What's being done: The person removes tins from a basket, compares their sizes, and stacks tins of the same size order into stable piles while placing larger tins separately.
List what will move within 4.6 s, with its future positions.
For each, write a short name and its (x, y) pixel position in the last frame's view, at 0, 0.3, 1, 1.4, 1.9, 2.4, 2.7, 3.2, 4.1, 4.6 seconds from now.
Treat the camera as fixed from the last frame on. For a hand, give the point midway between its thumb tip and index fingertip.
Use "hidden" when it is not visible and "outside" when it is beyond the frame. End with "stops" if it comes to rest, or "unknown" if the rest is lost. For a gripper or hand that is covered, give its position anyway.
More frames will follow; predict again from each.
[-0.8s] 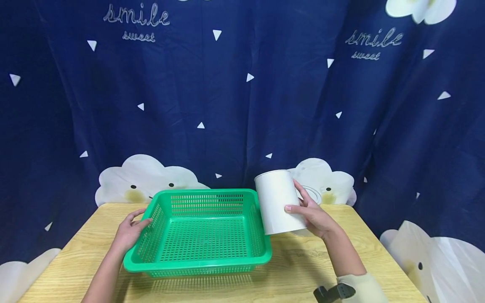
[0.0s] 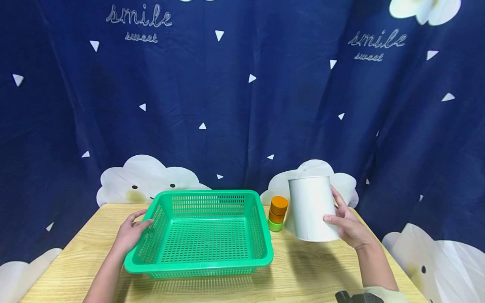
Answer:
large white tin: (313, 208) (327, 211) (354, 213) (356, 219) (353, 222) (345, 224) (344, 224) (341, 222) (337, 213) (336, 212)
right hand: (327, 200) (341, 202) (369, 210) (369, 216) (364, 218) (354, 219) (352, 220) (350, 221) (344, 214) (344, 213)

